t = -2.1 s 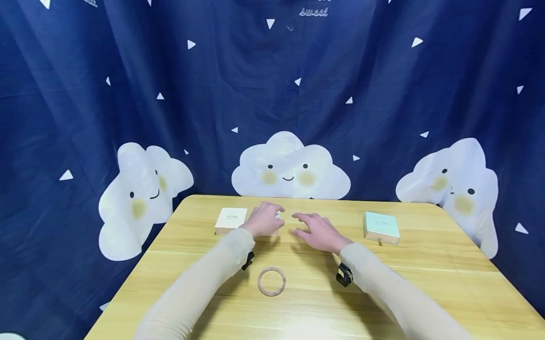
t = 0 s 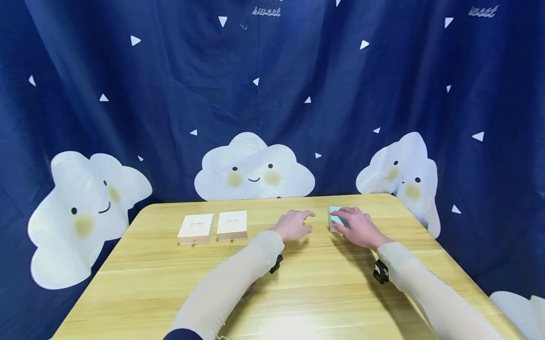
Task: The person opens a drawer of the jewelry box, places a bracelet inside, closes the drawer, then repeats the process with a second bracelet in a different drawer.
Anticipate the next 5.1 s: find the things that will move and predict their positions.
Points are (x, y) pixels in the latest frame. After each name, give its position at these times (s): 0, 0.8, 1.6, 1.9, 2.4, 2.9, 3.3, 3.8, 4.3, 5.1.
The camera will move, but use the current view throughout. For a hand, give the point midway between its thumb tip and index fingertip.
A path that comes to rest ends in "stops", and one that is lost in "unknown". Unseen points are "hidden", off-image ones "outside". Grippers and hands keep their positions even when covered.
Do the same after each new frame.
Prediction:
mint green jewelry box: (342, 218) (343, 219) (344, 220) (344, 219) (344, 219) (343, 219) (340, 219) (332, 219) (321, 218) (306, 218)
left hand: (312, 221) (330, 220) (335, 219) (335, 219) (335, 220) (334, 220) (331, 220) (323, 220) (313, 219) (297, 219)
right hand: (332, 219) (344, 220) (350, 221) (351, 221) (350, 222) (349, 221) (347, 221) (339, 221) (328, 219) (312, 219)

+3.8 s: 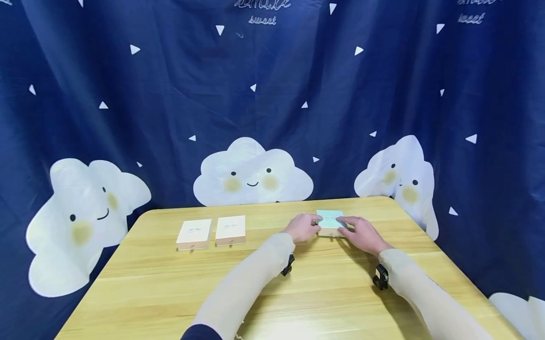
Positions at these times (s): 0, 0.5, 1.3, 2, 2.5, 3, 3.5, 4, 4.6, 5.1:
mint green jewelry box: (330, 223) (319, 221) (305, 221) (291, 225) (285, 227) (282, 228) stops
left hand: (322, 224) (311, 223) (295, 223) (282, 228) (276, 230) (273, 233) (271, 234) (271, 233) stops
right hand: (337, 224) (326, 222) (311, 223) (298, 227) (291, 229) (289, 231) stops

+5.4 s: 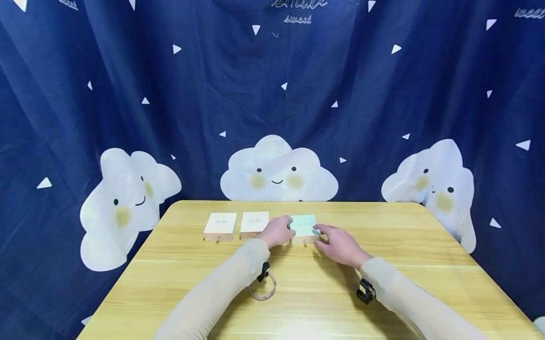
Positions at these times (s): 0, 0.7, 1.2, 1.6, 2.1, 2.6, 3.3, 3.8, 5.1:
right hand: (312, 235) (308, 236) (310, 237) (307, 245) (303, 248) (300, 246) (299, 243) (297, 245) (298, 251)

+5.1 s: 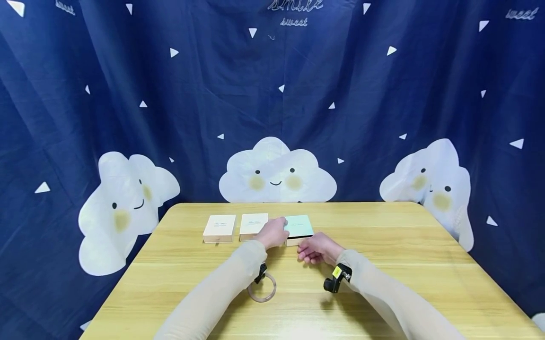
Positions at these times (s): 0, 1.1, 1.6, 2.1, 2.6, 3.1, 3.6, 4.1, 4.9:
right hand: (297, 252) (299, 261) (299, 263) (299, 265) (299, 264) (300, 265) (299, 266) (298, 269) (279, 277)

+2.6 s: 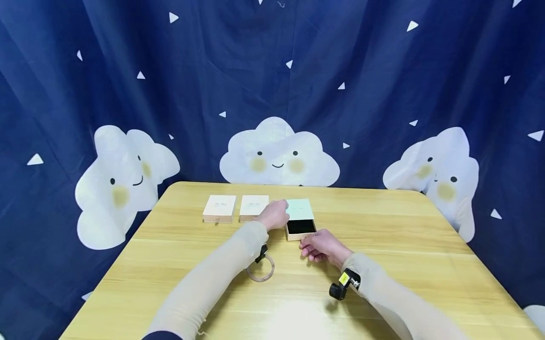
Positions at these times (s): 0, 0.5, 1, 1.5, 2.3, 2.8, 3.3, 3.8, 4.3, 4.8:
right hand: (298, 247) (299, 248) (298, 249) (296, 252) (278, 259) (273, 262) (269, 267) (271, 271) (277, 272) (281, 273)

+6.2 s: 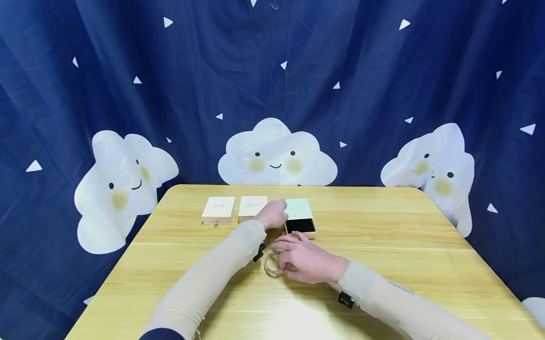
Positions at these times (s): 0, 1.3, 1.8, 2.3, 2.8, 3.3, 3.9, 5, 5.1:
pale pink bangle bracelet: (277, 263) (293, 242) (299, 230) (302, 227) (302, 226) (300, 225) stops
right hand: (284, 274) (298, 250) (304, 240) (306, 235) (307, 233) (304, 233) stops

